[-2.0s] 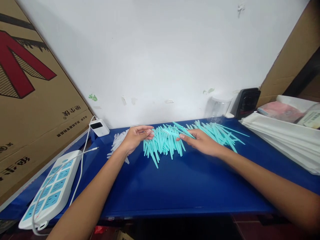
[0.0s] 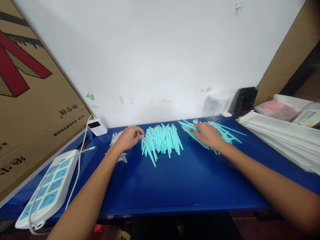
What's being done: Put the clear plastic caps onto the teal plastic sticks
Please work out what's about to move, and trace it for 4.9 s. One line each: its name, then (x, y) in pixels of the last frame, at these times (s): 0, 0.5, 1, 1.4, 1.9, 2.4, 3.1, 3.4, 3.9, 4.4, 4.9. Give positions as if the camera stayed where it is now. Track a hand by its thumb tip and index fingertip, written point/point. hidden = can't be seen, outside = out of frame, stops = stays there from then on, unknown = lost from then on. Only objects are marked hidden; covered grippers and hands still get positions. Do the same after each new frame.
small bunch of teal plastic sticks: (190, 127) (194, 125) (191, 124) (185, 125) (181, 128) (183, 128) (182, 129) (181, 131) (187, 126) (180, 138) (197, 124)
clear plastic cap: hidden hidden hidden (148, 130) (160, 134) (162, 134) (164, 135) (166, 137) (163, 133) (163, 136) hidden
left hand: (144, 136)/(144, 137) (146, 141)/(145, 141) (143, 138)/(144, 140) (149, 130)/(150, 130) (159, 135)/(160, 133) (159, 135)/(160, 134) (160, 138)/(164, 137) (161, 141)/(167, 139) (158, 136)/(161, 134) (160, 135)/(160, 131) (141, 134)/(139, 136)
right hand: (192, 130)/(194, 134) (193, 127)/(195, 132) (188, 124)/(189, 131) (184, 127)/(190, 134) (181, 130)/(190, 139) (181, 131)/(189, 138) (180, 134)/(189, 139) (178, 137)/(186, 142) (185, 127)/(185, 135) (179, 142)/(187, 148) (197, 126)/(202, 131)

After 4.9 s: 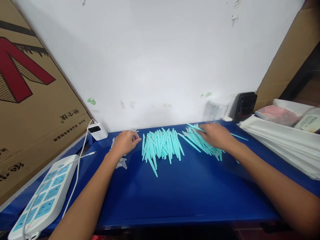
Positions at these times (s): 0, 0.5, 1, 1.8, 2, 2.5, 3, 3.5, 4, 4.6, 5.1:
small bunch of teal plastic sticks: (198, 129) (192, 130) (191, 131) (188, 132) (188, 134) (186, 136) (187, 140) (201, 127) (191, 130) (182, 137) (178, 146)
clear plastic cap: hidden hidden (137, 134) (162, 140) (162, 139) (164, 142) (163, 140) hidden hidden hidden hidden
clear plastic cap: hidden hidden hidden hidden hidden hidden hidden hidden (139, 140) (159, 140) (168, 147)
left hand: (141, 139)/(139, 141) (134, 142)/(128, 142) (139, 137)/(137, 139) (160, 141)/(161, 140) (161, 141)/(161, 140) (161, 142)/(163, 141) (160, 140)/(159, 138) (138, 140)/(141, 138) (139, 140)/(138, 142) (159, 140)/(158, 140) (166, 147)/(165, 146)
right hand: (198, 131)/(202, 135) (195, 133)/(194, 130) (188, 132)/(189, 136) (183, 136)/(181, 137) (182, 139)/(179, 138) (182, 141)/(179, 140) (182, 141)/(183, 145) (200, 128)/(203, 133) (190, 129)/(190, 135) (184, 139)/(184, 142) (180, 148)/(179, 151)

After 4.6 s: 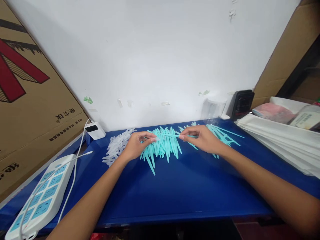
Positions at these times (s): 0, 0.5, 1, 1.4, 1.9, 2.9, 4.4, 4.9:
small bunch of teal plastic sticks: (179, 136) (175, 145) hidden hidden hidden hidden hidden hidden
large bunch of teal plastic sticks: hidden hidden hidden (174, 144) (175, 139) (178, 133) (189, 123) (191, 120)
clear plastic cap: (157, 139) (166, 145) hidden hidden hidden hidden hidden hidden
clear plastic cap: hidden hidden hidden hidden hidden hidden (143, 133) (159, 138)
left hand: (157, 139)/(156, 138) (163, 145)/(162, 144) (140, 133)/(137, 132) (135, 133)/(131, 134) (134, 134)/(131, 135) (131, 132)/(127, 134) (144, 133)/(144, 134) (156, 138)/(156, 138)
right hand: (181, 138)/(181, 140) (177, 146)/(176, 149) (195, 133)/(200, 136) (174, 143)/(180, 141) (177, 144)/(180, 144) (179, 137)/(181, 139) (188, 124)/(189, 134) (190, 123)/(190, 130)

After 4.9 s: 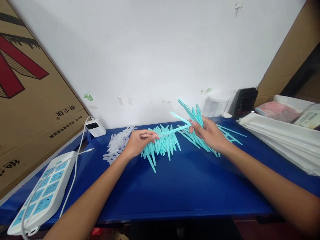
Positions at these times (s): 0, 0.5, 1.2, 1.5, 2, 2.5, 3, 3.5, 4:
large bunch of teal plastic sticks: (193, 118) (193, 118) (190, 121) (191, 120) (183, 126) (184, 126) (183, 127) (182, 128) (181, 130)
clear plastic cap: (159, 136) (160, 135) (162, 135) (161, 135) (163, 138) (162, 144) (163, 153) (163, 153) (161, 158)
clear plastic cap: hidden hidden hidden hidden hidden hidden hidden (132, 129) (146, 128)
left hand: (157, 136)/(157, 136) (158, 136)/(158, 135) (160, 134)/(159, 135) (159, 134)/(160, 134) (161, 138)/(161, 141) (128, 131)/(129, 130) (129, 133)/(130, 131) (133, 129)/(133, 131) (148, 129)/(147, 126)
right hand: (191, 121)/(191, 128) (192, 121)/(192, 128) (187, 124)/(190, 132) (188, 125)/(190, 130) (186, 132)/(185, 136) (188, 132)/(188, 135) (185, 133)/(180, 132) (184, 134)/(179, 133) (183, 136)/(178, 136)

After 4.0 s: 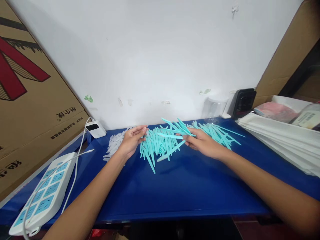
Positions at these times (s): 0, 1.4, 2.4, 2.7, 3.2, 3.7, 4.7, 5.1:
clear plastic cap: (161, 159) (158, 160) (160, 160) (159, 161) (160, 160) (160, 162) (164, 155) (165, 152)
clear plastic cap: (146, 129) (160, 139) (162, 138) (161, 139) (162, 138) (161, 139) (164, 134) (165, 133)
clear plastic cap: hidden hidden hidden hidden (147, 130) (154, 132) hidden hidden
left hand: (148, 130)/(147, 127) (142, 130)/(142, 129) (133, 135)/(135, 134) (133, 136)/(130, 138) (147, 130)/(149, 130) (151, 133)/(153, 130) (170, 171)/(167, 166) (170, 161)/(169, 161)
right hand: (182, 137)/(177, 137) (180, 139)/(175, 142) (181, 139)/(177, 141) (181, 139)/(177, 141) (182, 138)/(177, 140) (181, 139)/(178, 141) (185, 137)/(184, 137) (186, 137)/(185, 136)

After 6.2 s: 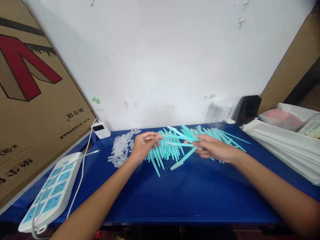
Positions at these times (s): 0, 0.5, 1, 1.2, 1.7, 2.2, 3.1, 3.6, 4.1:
large bunch of teal plastic sticks: (186, 137) (184, 143) (187, 145) (188, 146) (188, 147) (187, 148) (188, 149) stops
clear plastic cap: (174, 167) (173, 175) (175, 180) (177, 181) (178, 183) (180, 187) (182, 189) (182, 193) (183, 192)
clear plastic cap: (169, 143) (167, 149) (167, 148) (168, 150) (169, 153) (168, 155) (169, 157) (169, 160) (170, 161)
clear plastic cap: (163, 137) (165, 141) (164, 137) (168, 138) (168, 141) (167, 142) (167, 142) hidden hidden
clear plastic cap: hidden hidden hidden hidden hidden (153, 139) (159, 143) (163, 146) (164, 147)
left hand: (162, 136)/(161, 136) (166, 142)/(165, 143) (159, 135)/(158, 139) (139, 130)/(139, 130) (138, 154)/(135, 151) (155, 137)/(156, 136) (159, 142)/(160, 142) (160, 144)/(162, 145) (160, 146)/(162, 147)
right hand: (191, 143)/(190, 145) (188, 149)/(188, 151) (189, 149)/(194, 152) (190, 149)/(195, 152) (190, 150)/(197, 153) (190, 152)/(195, 152) (191, 153)/(193, 154) (191, 155)/(191, 157) (191, 155)/(191, 159)

